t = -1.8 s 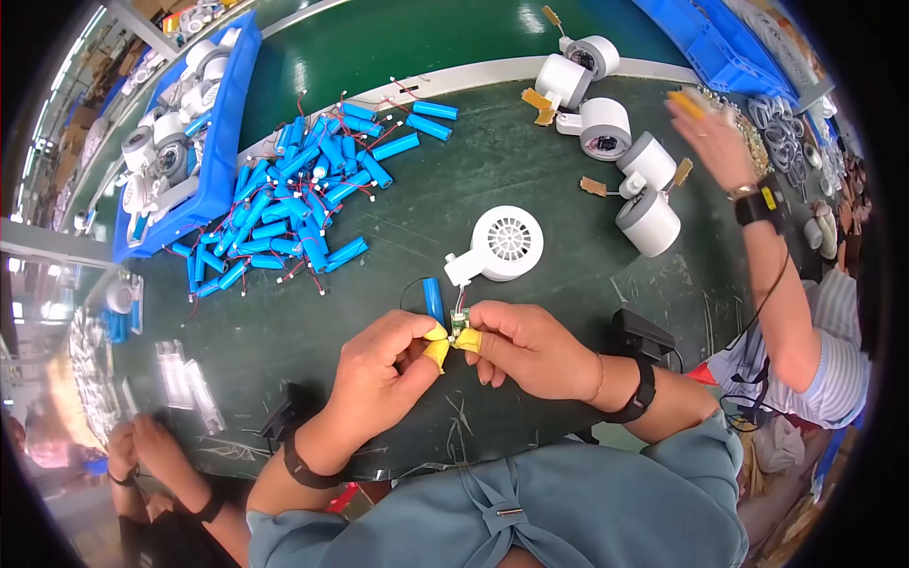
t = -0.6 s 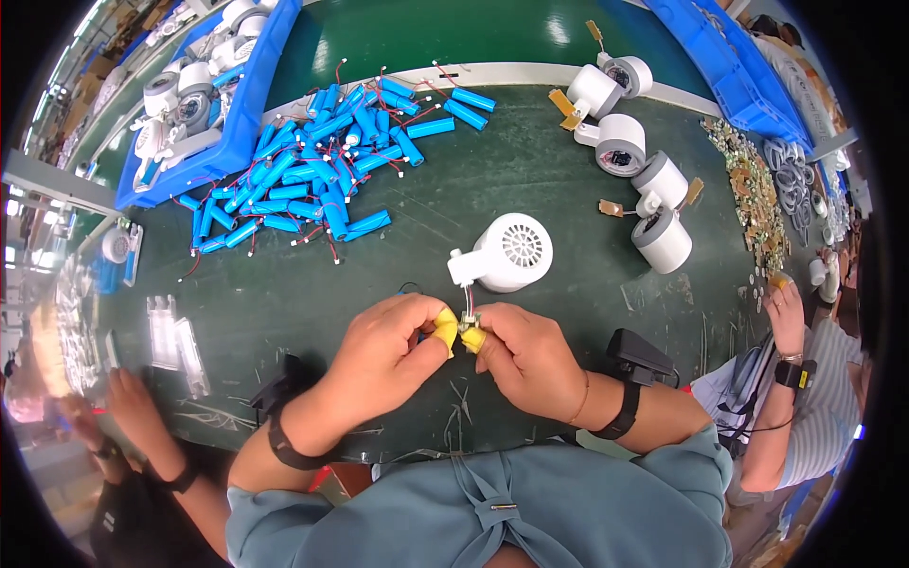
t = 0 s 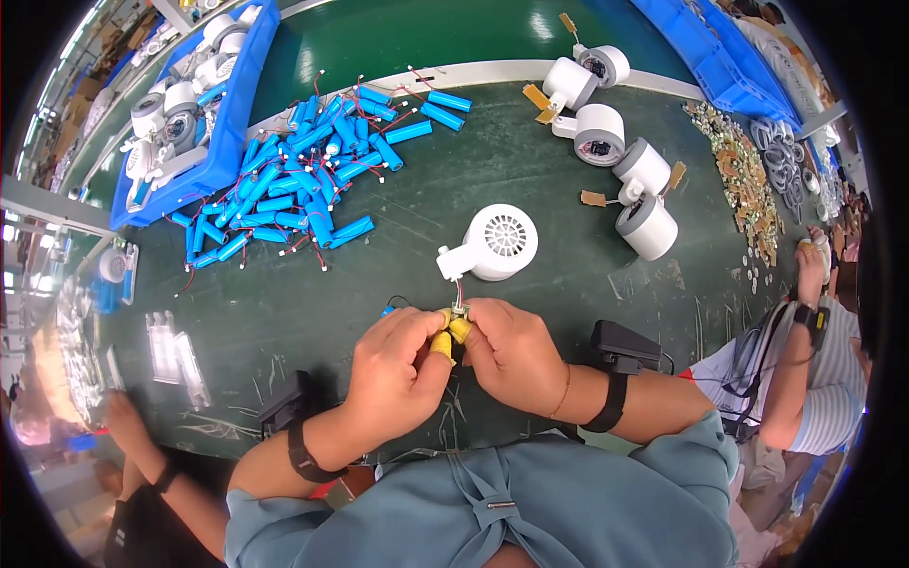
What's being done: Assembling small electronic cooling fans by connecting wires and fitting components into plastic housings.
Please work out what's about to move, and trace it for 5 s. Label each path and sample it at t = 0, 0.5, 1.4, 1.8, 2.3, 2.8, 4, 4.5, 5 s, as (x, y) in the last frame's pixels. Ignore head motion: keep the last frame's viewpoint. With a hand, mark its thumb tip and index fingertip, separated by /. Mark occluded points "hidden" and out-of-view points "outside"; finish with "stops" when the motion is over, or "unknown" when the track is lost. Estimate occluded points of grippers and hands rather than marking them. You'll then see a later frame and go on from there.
white fan head with circuit board: (498, 241) (489, 239) (469, 243) (466, 243) (464, 247) (478, 279) (112, 267) stops
blue battery with wires: (388, 311) (380, 290) hidden hidden hidden (463, 395) hidden hidden hidden
white fan head with circuit board: (642, 168) (642, 168) (642, 168) (642, 168) (642, 168) (642, 168) (642, 168) (628, 160) (527, 232)
white handle shell with battery: hidden hidden (318, 292) (318, 292) (318, 292) (318, 292) (342, 250) (365, 265) (385, 342)
left hand: (435, 348)/(441, 325) (435, 326)/(434, 310) (423, 324)/(430, 311) (419, 324)/(427, 315) (418, 339)/(421, 324) (457, 386)/(488, 350) (350, 280)/(354, 256) (365, 293)/(373, 274) (390, 306)/(396, 289)
right hand: (468, 329)/(458, 315) (456, 339)/(458, 329) (446, 349)/(457, 341) (441, 355)/(453, 344) (444, 356)/(455, 346) (455, 374)/(446, 357) (475, 343)/(468, 323) (585, 213)/(586, 205) (583, 200)/(554, 184)

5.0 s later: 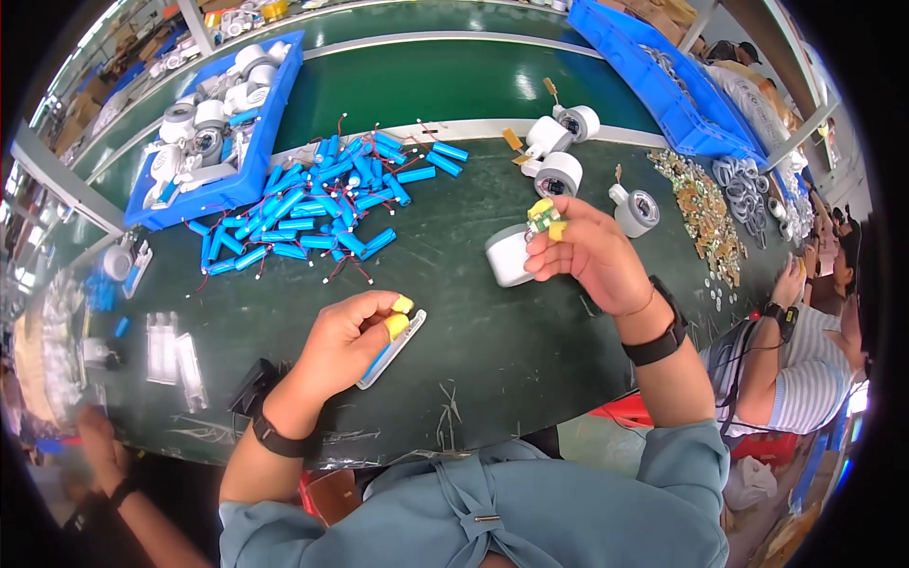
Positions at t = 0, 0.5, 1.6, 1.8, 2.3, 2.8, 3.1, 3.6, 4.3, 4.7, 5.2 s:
white fan head with circuit board: (513, 256) (478, 280) (459, 266) (459, 267) (457, 269) (462, 266) (464, 262) (466, 264) (461, 271) (463, 267) (163, 258)
white handle shell with battery: (389, 349) (367, 342) (411, 325) (411, 326) (411, 327) (413, 328) (418, 331) (421, 325) (416, 339) (406, 327) (129, 279)
left hand: (394, 320)/(400, 305) (341, 326)/(348, 315) (400, 352)/(411, 334) (397, 354)/(409, 334) (402, 353)/(409, 335) (404, 355)/(418, 342) (413, 359)/(418, 341) (411, 346)/(414, 325) (383, 341)/(385, 322) (400, 323)/(399, 313) (106, 270)/(118, 268)
right hand: (558, 226)/(535, 216) (524, 313)/(506, 317) (440, 349)/(424, 351) (438, 352)/(424, 352) (437, 356)/(436, 343) (437, 353)/(441, 338) (438, 350)/(443, 337) (426, 356)/(437, 335) (418, 363)/(433, 344) (436, 355)/(436, 335) (444, 354)/(440, 340)

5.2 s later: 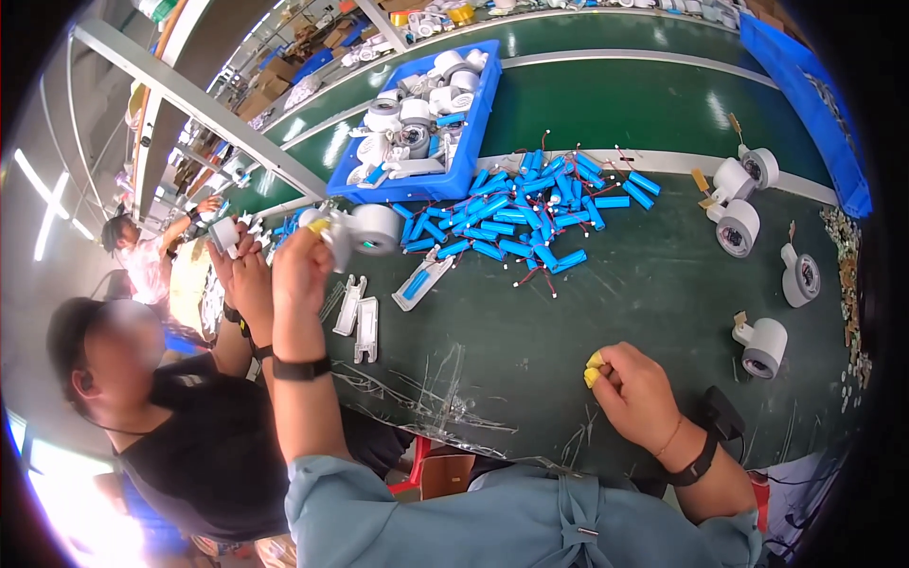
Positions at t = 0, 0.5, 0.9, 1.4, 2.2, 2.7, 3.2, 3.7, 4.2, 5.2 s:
white fan head with circuit board: (369, 230) (298, 280) hidden hidden hidden hidden hidden hidden hidden hidden
white handle shell with battery: (335, 241) (338, 305) (338, 305) (338, 305) hidden hidden hidden hidden hidden hidden
white fan head with circuit board: (763, 346) (763, 346) (763, 346) (763, 346) (763, 346) (763, 346) (763, 346) (763, 346) (763, 346) (681, 260)
white plastic handle shell: (366, 329) (369, 343) (547, 393) (626, 383) (647, 334) (622, 384) stops
white plastic handle shell: (348, 305) (352, 305) (510, 354) (565, 392) (593, 401) (611, 420) stops
blue battery with wires: hidden hidden hidden hidden hidden hidden (489, 250) (524, 338) hidden hidden
left hand: (308, 227)/(321, 228) (358, 328)/(357, 304) (507, 375)/(502, 342) (535, 399)/(552, 369) (547, 438)/(568, 398) (544, 282)/(552, 257) (460, 262)/(471, 245) (520, 347)/(534, 325) (542, 341)/(553, 330) (540, 346)/(548, 330)
right hand: (600, 378)/(600, 365) (598, 384)/(597, 371) (550, 445)/(559, 397) (623, 418)/(642, 373) (650, 364)/(660, 335) (637, 386)/(640, 355) (704, 348)/(687, 337) (750, 328)/(714, 333) (757, 338)/(717, 349) (685, 287)/(684, 270)

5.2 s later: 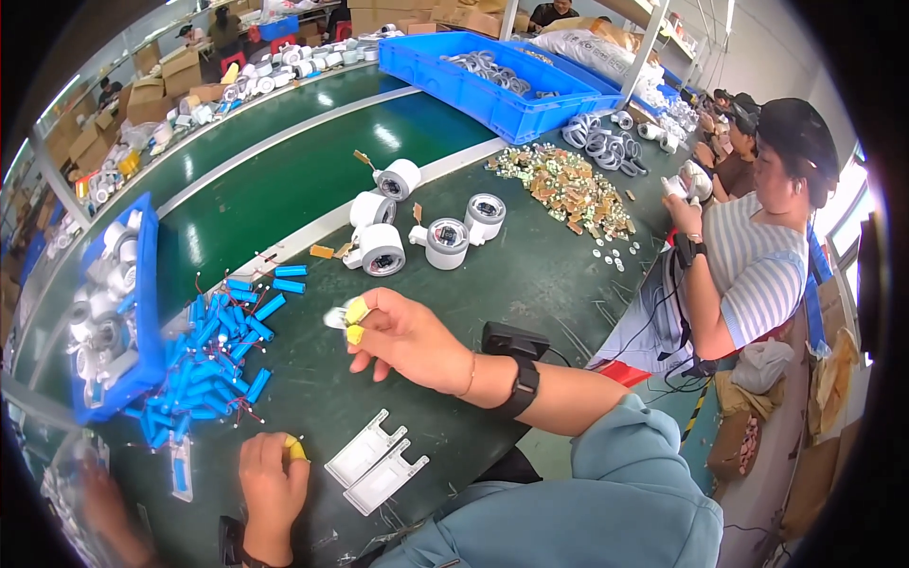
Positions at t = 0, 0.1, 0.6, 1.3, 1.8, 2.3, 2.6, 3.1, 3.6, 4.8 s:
white fan head with circuit board: (342, 318) (326, 333) (321, 359) (328, 363) (322, 372) (323, 378) (324, 379) (321, 386) (326, 382) (339, 350)
left hand: (296, 461)/(290, 446) (290, 459)/(283, 444) (313, 442)/(313, 425) (320, 446)/(323, 431) (304, 440)/(314, 435) (312, 440)/(317, 424) (311, 437)/(310, 423) (306, 451)/(307, 436) (314, 444)/(311, 424) (322, 445)/(313, 417)
right hand: (357, 338)/(351, 323) (350, 349)/(342, 332) (347, 418)/(338, 425) (353, 426)/(347, 426) (338, 439)/(342, 429) (335, 440)/(332, 424) (333, 441)/(333, 425) (339, 449)/(337, 435) (341, 446)/(346, 430) (397, 356)/(400, 349)

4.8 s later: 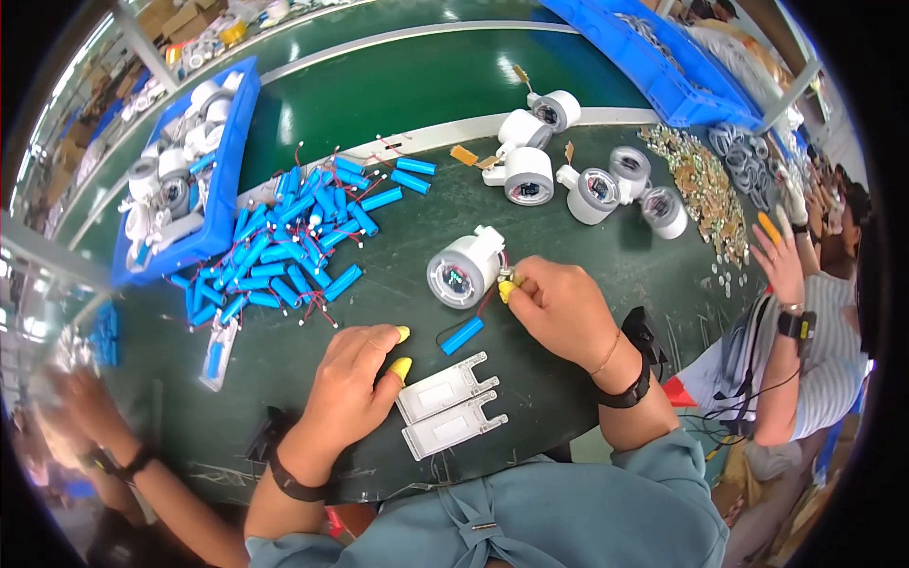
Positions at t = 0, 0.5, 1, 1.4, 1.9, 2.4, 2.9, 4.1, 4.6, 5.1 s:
white fan head with circuit board: (464, 271) (443, 287) (443, 287) (443, 287) (467, 293) (152, 389) (129, 357) stops
white plastic handle shell: (443, 389) (443, 387) (433, 389) (443, 384) (466, 391) (140, 428) (145, 396) stops
blue battery with wires: (462, 335) (457, 334) (437, 388) (438, 387) (455, 392) (274, 408) (142, 399) stops
white handle shell with battery: (217, 355) (217, 355) (217, 355) (217, 355) (217, 355) (217, 355) (224, 367) (382, 327) (374, 318) (383, 328)
white fan head with circuit board: (527, 176) (527, 176) (527, 176) (527, 176) (527, 176) (527, 176) (527, 176) (518, 191) (514, 211) (511, 212)
left hand: (396, 367)/(400, 336) (391, 420)/(402, 380) (388, 418)/(402, 382) (404, 411)/(415, 372) (466, 377)/(466, 345) (114, 409)/(112, 394) (228, 396)/(208, 385) (372, 353)/(386, 326) (359, 329)/(363, 308) (365, 339)/(372, 324)
right hand: (515, 296)/(521, 289) (496, 331)/(463, 319) (476, 383)/(462, 374) (501, 357)/(495, 347) (546, 258)/(525, 253) (519, 288)/(499, 285) (501, 298)/(485, 289) (502, 237)/(497, 230) (530, 277)/(507, 279) (534, 268)/(513, 281)

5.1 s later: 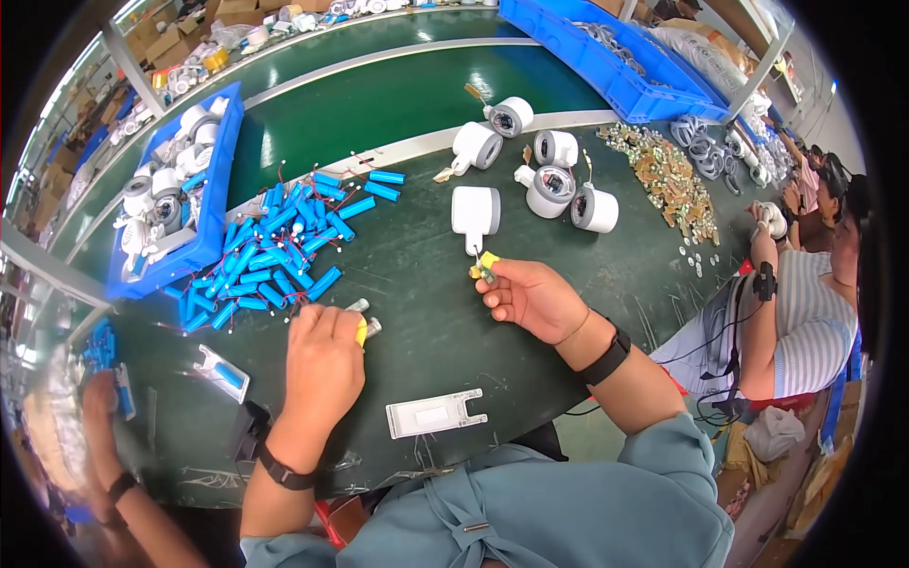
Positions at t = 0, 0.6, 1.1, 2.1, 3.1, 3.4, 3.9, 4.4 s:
white handle shell with battery: (359, 319) (374, 331) (382, 328) (387, 339) (389, 350) (383, 352) (385, 356) (398, 369)
white fan head with circuit board: (474, 213) (460, 246) (448, 259) (430, 269) (418, 264) (417, 264) (417, 271) (417, 272)
left hand: (345, 335)/(351, 321) (366, 336)/(371, 318) (372, 335)/(376, 316) (382, 351)/(385, 332) (390, 354)/(392, 336) (382, 349)/(385, 329) (390, 356)/(386, 338) (368, 357)/(364, 339)
right hand: (498, 261)/(480, 276) (444, 311)/(435, 311) (423, 327)/(410, 324) (420, 342)/(405, 332) (425, 336)/(414, 325) (412, 344)/(412, 327) (401, 362)/(412, 346) (401, 365)/(415, 350)

